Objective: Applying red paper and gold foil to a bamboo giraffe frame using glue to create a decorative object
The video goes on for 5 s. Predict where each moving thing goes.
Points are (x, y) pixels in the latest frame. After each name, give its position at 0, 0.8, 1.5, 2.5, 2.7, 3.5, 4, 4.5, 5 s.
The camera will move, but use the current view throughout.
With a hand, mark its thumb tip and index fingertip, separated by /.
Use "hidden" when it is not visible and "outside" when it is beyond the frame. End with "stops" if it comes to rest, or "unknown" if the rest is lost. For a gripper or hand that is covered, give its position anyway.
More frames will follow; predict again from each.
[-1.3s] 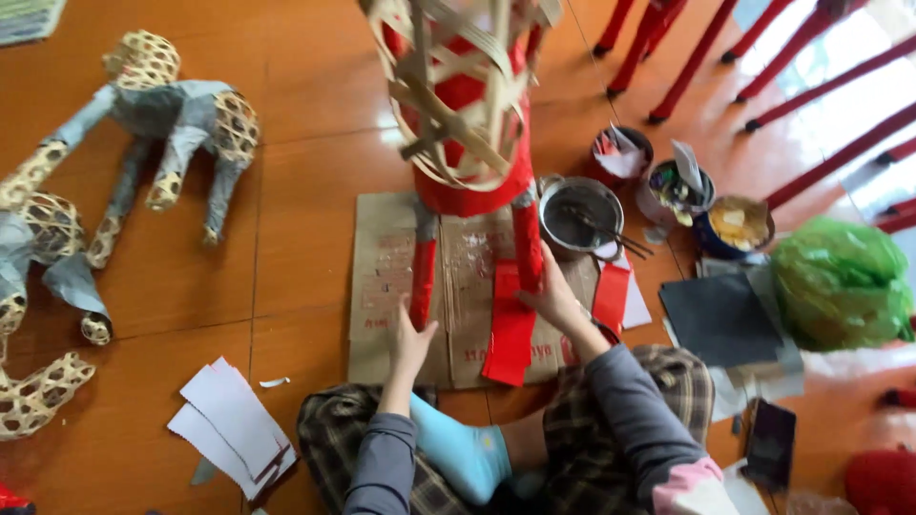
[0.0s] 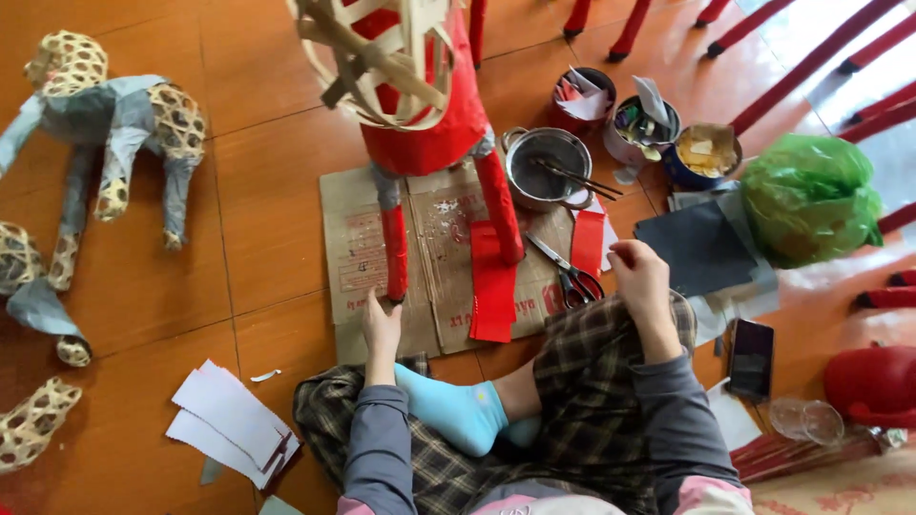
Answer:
gold foil sheet with white backing: (731, 416) (731, 416) (731, 416) (731, 416) (762, 436) (774, 450) (587, 386) (444, 401) (417, 173)
left hand: (398, 306)/(371, 287) (475, 322)/(475, 319) (488, 326)/(484, 328) (490, 338)/(487, 337) (489, 340)/(486, 339) (487, 341)/(485, 337) (531, 334)/(530, 289) (351, 311)/(319, 273) (202, 114)/(70, 28)
right hand: (606, 259)/(607, 243) (645, 231)/(646, 230) (747, 325)/(761, 309) (720, 411)/(720, 417) (706, 409)/(714, 419) (714, 389)/(721, 425) (548, 361)/(555, 358) (558, 312)/(542, 263) (694, 30)/outside

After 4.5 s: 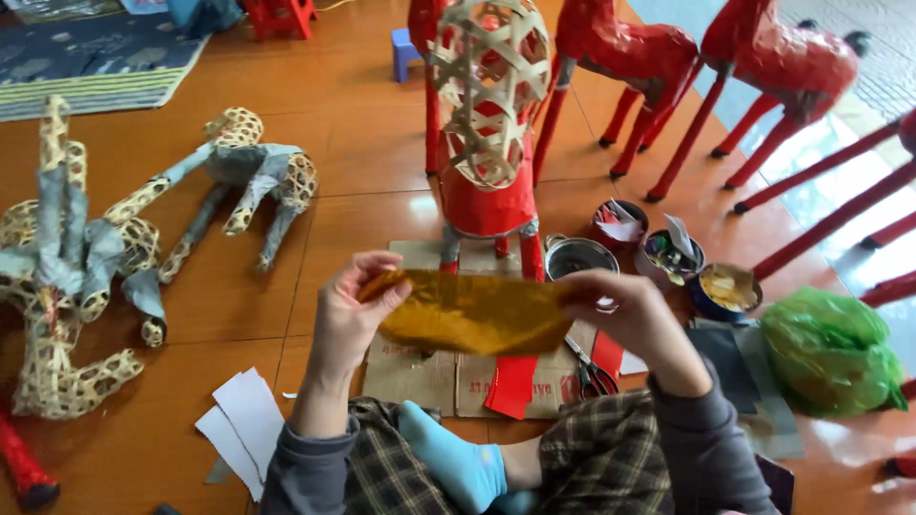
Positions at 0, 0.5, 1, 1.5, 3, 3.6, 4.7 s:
red-papered bamboo giraffe frame: (487, 186) (487, 186) (487, 186) (487, 186) (492, 154) (486, 153) (353, 234)
gold foil sheet with white backing: (472, 312) (488, 188) (491, 181) (488, 173) (497, 173) (491, 162) (334, 328)
left hand: (415, 291)/(403, 261) (399, 149)/(366, 109) (398, 133)/(386, 102) (455, 139)/(447, 115) (507, 92)/(499, 114) (485, 85)/(519, 105) (258, 320)/(285, 265)
right hand: (553, 325)/(548, 288) (633, 156)/(652, 114) (600, 157)/(611, 118) (519, 158)/(532, 127) (534, 132)/(547, 96) (534, 106)/(509, 79) (411, 300)/(406, 302)

